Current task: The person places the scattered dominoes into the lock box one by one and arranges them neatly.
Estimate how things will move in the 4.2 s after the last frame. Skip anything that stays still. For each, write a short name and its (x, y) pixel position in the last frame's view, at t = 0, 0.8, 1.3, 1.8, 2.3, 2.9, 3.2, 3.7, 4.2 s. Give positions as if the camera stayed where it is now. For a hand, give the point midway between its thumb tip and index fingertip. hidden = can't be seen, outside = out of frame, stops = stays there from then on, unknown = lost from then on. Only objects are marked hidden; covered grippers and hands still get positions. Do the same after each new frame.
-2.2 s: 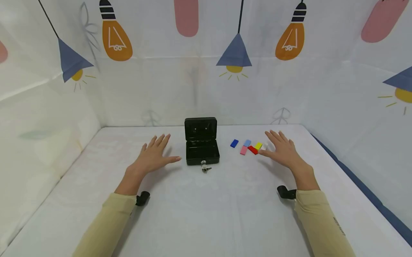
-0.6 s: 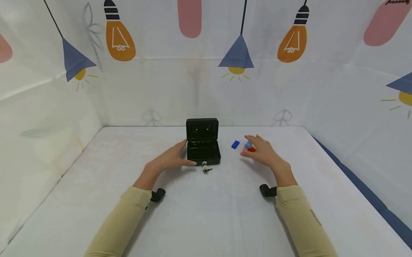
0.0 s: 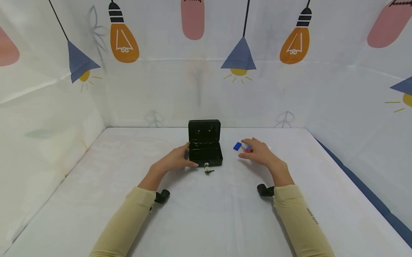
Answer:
dark blue domino: (238, 146) (237, 147) (237, 147) (236, 150) (235, 151) (235, 148) (233, 146) (227, 145) (219, 147)
right hand: (242, 149) (239, 152) (241, 151) (240, 152) (239, 153) (237, 150) (235, 148) (229, 147) (221, 150)

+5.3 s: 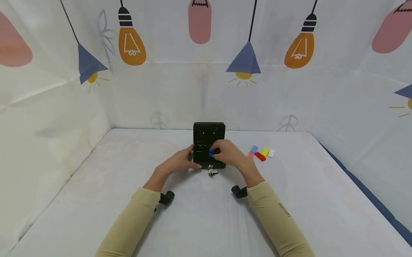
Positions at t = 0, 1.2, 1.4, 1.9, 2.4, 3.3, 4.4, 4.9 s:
dark blue domino: (211, 153) (201, 156) (199, 156) stops
right hand: (212, 155) (201, 157) (200, 157) (198, 158) (197, 159) (203, 153) (230, 144) (241, 147)

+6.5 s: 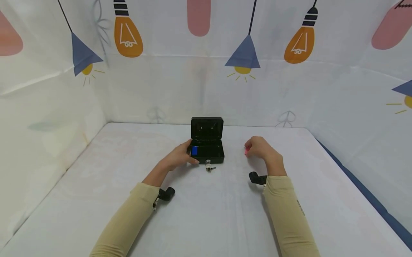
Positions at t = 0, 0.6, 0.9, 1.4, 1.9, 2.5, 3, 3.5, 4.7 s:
pink domino: (246, 151) (243, 150) (241, 149) (237, 146) (230, 145) (220, 146) (211, 147) (207, 150) (199, 151)
right hand: (249, 153) (245, 149) (241, 149) (238, 146) (229, 145) (219, 148) (210, 148) (206, 151) (199, 153)

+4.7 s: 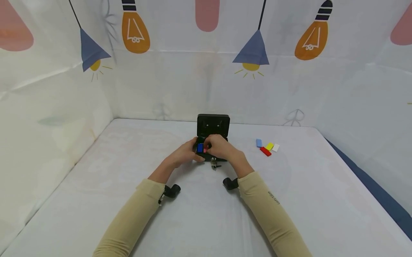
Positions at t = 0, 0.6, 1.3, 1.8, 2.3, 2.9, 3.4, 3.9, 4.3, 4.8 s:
right hand: (205, 150) (205, 151) (204, 150) (207, 147) (215, 141) (228, 140) (238, 138) (244, 138) (251, 140) (258, 141)

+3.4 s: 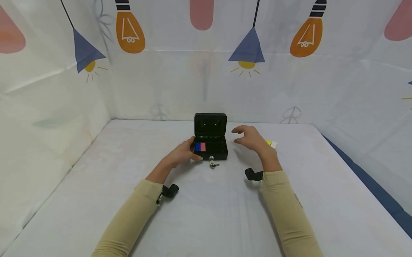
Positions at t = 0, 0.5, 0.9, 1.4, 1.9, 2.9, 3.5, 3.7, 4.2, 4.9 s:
light blue domino: (256, 141) (256, 141) (256, 141) (256, 141) (256, 139) (254, 139) (249, 136) (245, 136) (238, 136) (223, 137)
right hand: (235, 137) (241, 137) (248, 138) (255, 139) (258, 141) (256, 141) (250, 136) (246, 136) (238, 137) (222, 139)

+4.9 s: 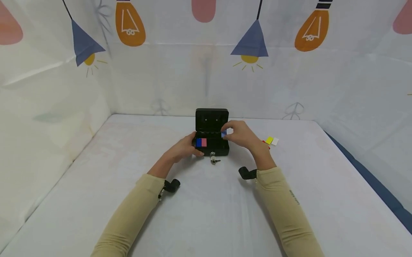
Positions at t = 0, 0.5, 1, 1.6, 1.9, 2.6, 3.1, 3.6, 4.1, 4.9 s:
light blue domino: (224, 133) (216, 140) (213, 142) (210, 142) stops
right hand: (223, 135) (214, 140) (212, 143) (208, 145) (207, 144) (210, 143) (219, 138) (227, 136) (235, 137) (251, 138)

